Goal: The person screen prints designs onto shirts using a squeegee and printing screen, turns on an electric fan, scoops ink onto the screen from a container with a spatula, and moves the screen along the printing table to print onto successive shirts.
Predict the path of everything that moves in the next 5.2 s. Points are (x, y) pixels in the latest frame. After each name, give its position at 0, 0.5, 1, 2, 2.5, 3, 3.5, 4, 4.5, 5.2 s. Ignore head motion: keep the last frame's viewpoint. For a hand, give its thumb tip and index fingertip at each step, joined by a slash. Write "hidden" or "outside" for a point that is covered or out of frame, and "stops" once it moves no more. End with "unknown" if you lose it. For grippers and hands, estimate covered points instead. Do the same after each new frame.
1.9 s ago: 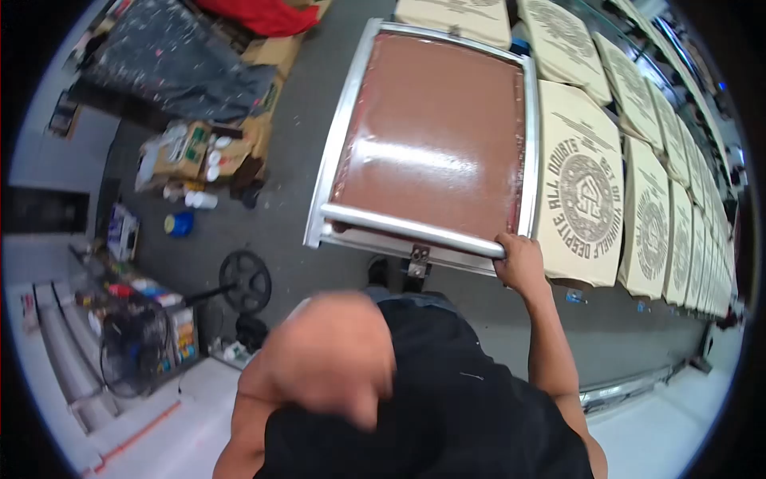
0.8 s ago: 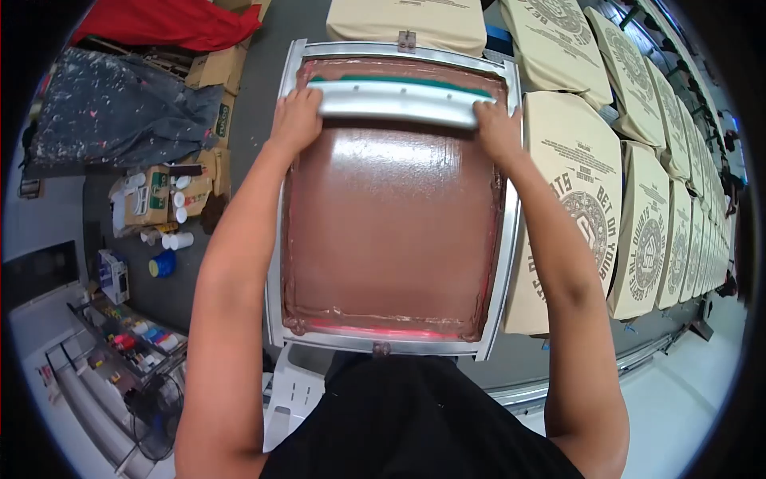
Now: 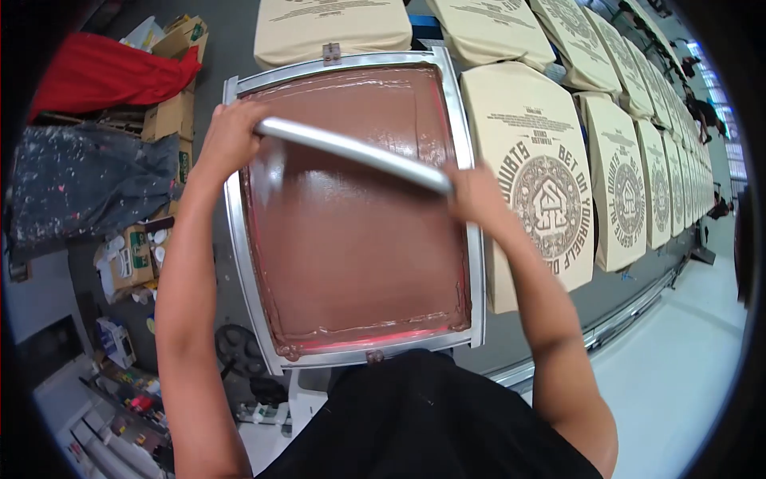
aluminium squeegee with green blade: (354, 151) (445, 241) (339, 117) (322, 157) (269, 282) (332, 239) (339, 120) (305, 237) (380, 376) (375, 359)
left hand: (253, 132)/(270, 114) (421, 153)/(445, 150) (244, 137)/(247, 123) (234, 204)/(238, 190) (294, 365)/(278, 361) (323, 330)/(308, 333) (265, 156)/(261, 138) (212, 270)/(202, 252) outside outside
right hand: (454, 198)/(450, 176) (438, 334)/(457, 325) (440, 134)/(432, 117) (423, 126)/(403, 114) (264, 182)/(252, 195) (363, 122)/(338, 135) (432, 123)/(422, 108) (391, 279)/(387, 251) (386, 391)/(388, 365) (377, 370)/(370, 362)

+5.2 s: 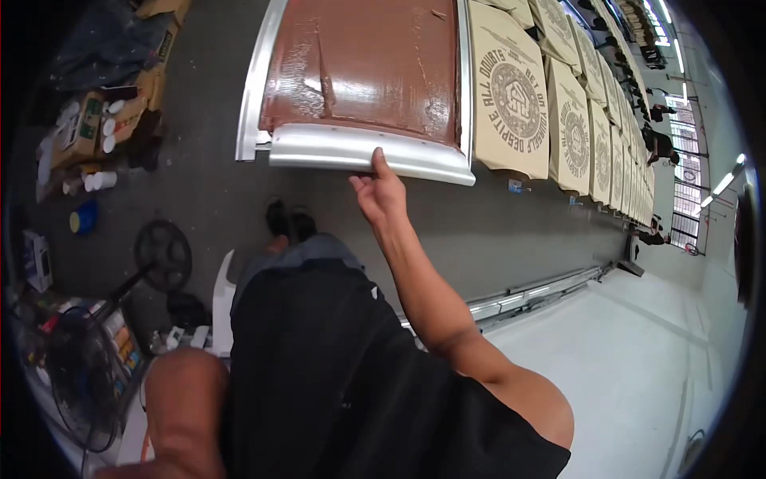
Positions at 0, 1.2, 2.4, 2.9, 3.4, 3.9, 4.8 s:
aluminium squeegee with green blade: (372, 151) (300, 151) (300, 151) hidden hidden hidden hidden
black pedestal fan with blue blades: (86, 377) (86, 377) (86, 377) (83, 382) (85, 384) (85, 387) (82, 394)

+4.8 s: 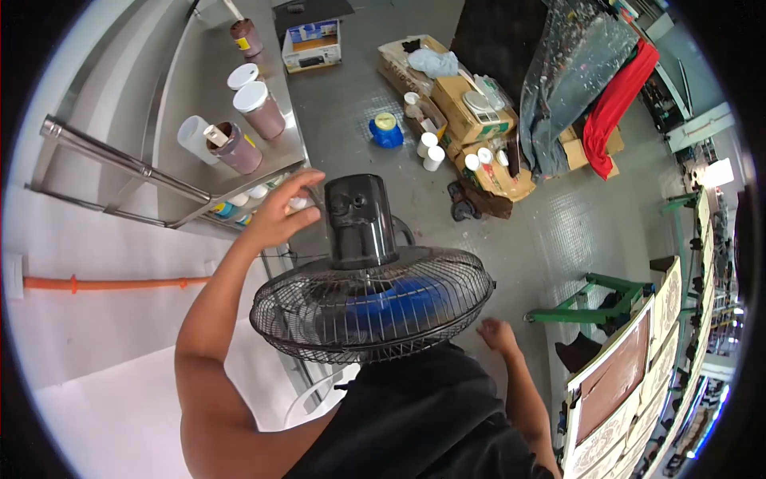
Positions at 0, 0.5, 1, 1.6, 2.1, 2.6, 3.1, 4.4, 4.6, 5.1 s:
black pedestal fan with blue blades: (370, 295) (374, 289) (377, 245) (385, 249) (385, 249) (396, 273) (434, 281) (394, 267) (380, 260) (334, 267)
left hand: (319, 214)/(322, 175) (390, 186)/(387, 183) (396, 167)/(390, 175) (403, 134)/(404, 123) (415, 155)/(416, 135) (344, 251)/(343, 220) (397, 243)/(398, 220) (347, 248)/(341, 246) (347, 246)/(342, 245) (356, 235)/(354, 237)
right hand: (477, 329)/(484, 323) (450, 320)/(455, 314) (461, 344)/(465, 342) (472, 357)/(473, 357) (471, 357)/(472, 357) (498, 376)/(494, 371) (518, 375)/(514, 368) (508, 364)/(508, 361) (512, 347)/(509, 342) (553, 290)/(549, 289)

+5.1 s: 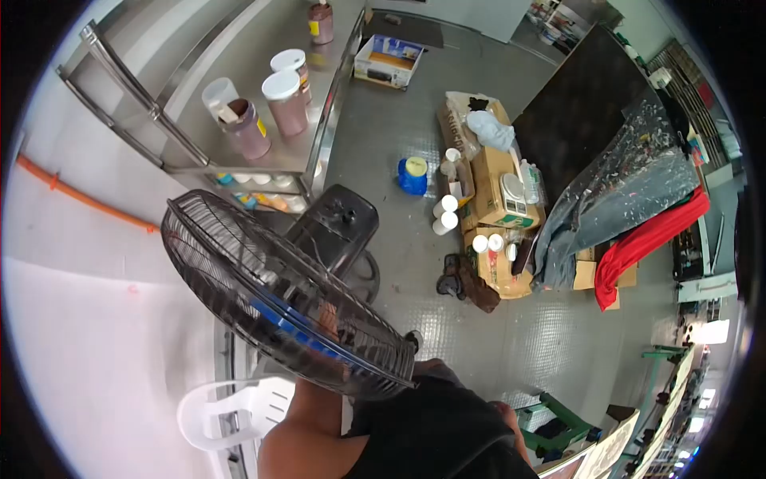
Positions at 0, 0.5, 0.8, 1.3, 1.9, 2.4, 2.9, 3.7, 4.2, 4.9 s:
black pedestal fan with blue blades: (291, 287) (274, 300) (274, 320) (280, 326) (283, 318) (295, 316) (303, 303) (310, 291) (349, 298) (349, 298)
open jar of brown ink with yellow label: (247, 129) (247, 129) (247, 129) (247, 129) (245, 129) (235, 132) (234, 133) (224, 117) (106, 123) hidden
white-handled spatula: (227, 115) (227, 115) (227, 115) (227, 115) (228, 112) (209, 121) (207, 117) (233, 58) hidden hidden
left hand: (324, 268)/(322, 269) (322, 257)/(320, 264) (342, 273)/(317, 265) (362, 352)/(340, 355) (343, 265)/(319, 273) (347, 253)/(324, 261) (352, 258)/(331, 267) (367, 255)/(345, 261) (449, 379)/(438, 388) outside
right hand: (491, 409)/(489, 405) (519, 385)/(519, 383) (514, 348)/(515, 345) (372, 190)/(364, 165) (242, 146)/(249, 106) (238, 144)/(240, 110) (233, 148)/(234, 115) (235, 137)/(218, 110) (157, 88)/(107, 76) unknown

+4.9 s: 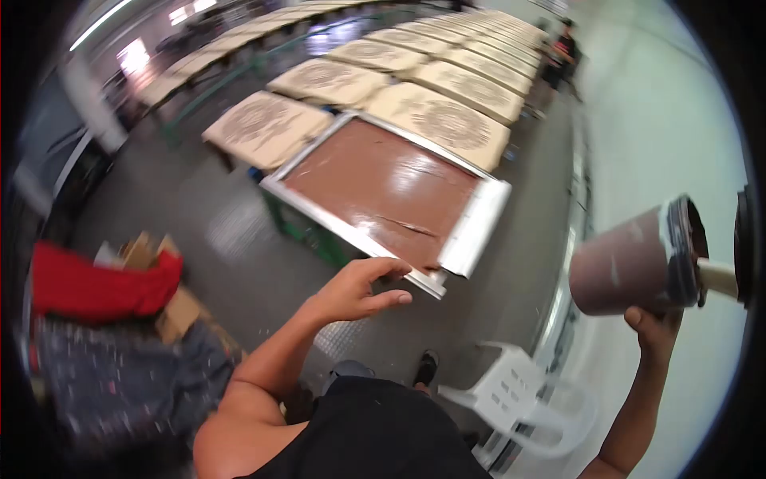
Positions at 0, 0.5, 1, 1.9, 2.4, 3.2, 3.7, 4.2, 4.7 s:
open jar of brown ink with yellow label: (637, 263) (531, 135) (467, 135) (457, 161) (472, 210) (440, 145) (386, 89) (379, 130) (379, 126)
white-handled spatula: (717, 278) hidden hidden (501, 117) (524, 225) (493, 88) (471, 46) (427, 112) (421, 122)
left hand: (406, 303)/(406, 274) (177, 469)/(146, 451) outside (410, 473)/outside (462, 254)/(424, 206) (427, 183)/(406, 142) (376, 125)/(330, 114) (346, 159)/(338, 139) (345, 149)/(343, 136)
right hand: (634, 319)/(664, 255) (561, 148)/(563, 104) (481, 129)/(484, 119) (474, 183)/(457, 168) (497, 245)/(461, 179) (480, 118)/(464, 113) (458, 76)/(441, 61) (428, 131)/(414, 133) (422, 138)/(412, 145)

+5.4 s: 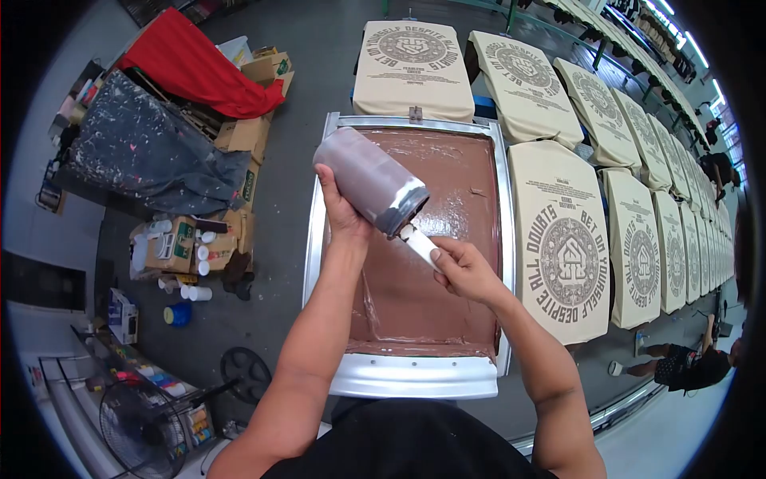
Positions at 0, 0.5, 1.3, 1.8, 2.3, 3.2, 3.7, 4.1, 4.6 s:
open jar of brown ink with yellow label: (371, 182) (359, 180) (333, 129) (326, 139) (314, 164) (246, 228) (283, 219) (262, 264) (175, 332)
white-handled spatula: (415, 239) (407, 234) (434, 178) (455, 149) (450, 178) (360, 199) (403, 268) (274, 294) (172, 281)
left hand: (313, 166)/(353, 150) (296, 164)/(340, 145) (290, 128)/(312, 109) (285, 143)/(303, 126) (271, 172)/(293, 151) (205, 239)/(226, 214) (238, 228)/(263, 210) (215, 275)/(246, 249) (173, 367)/(172, 338)
right hand: (435, 252)/(423, 244) (421, 246)/(410, 238) (465, 194)/(454, 193) (485, 160)/(479, 149) (466, 207)/(467, 187) (372, 228)/(377, 210) (446, 306)/(438, 279) (297, 319)/(277, 254) (476, 374)/(462, 331)

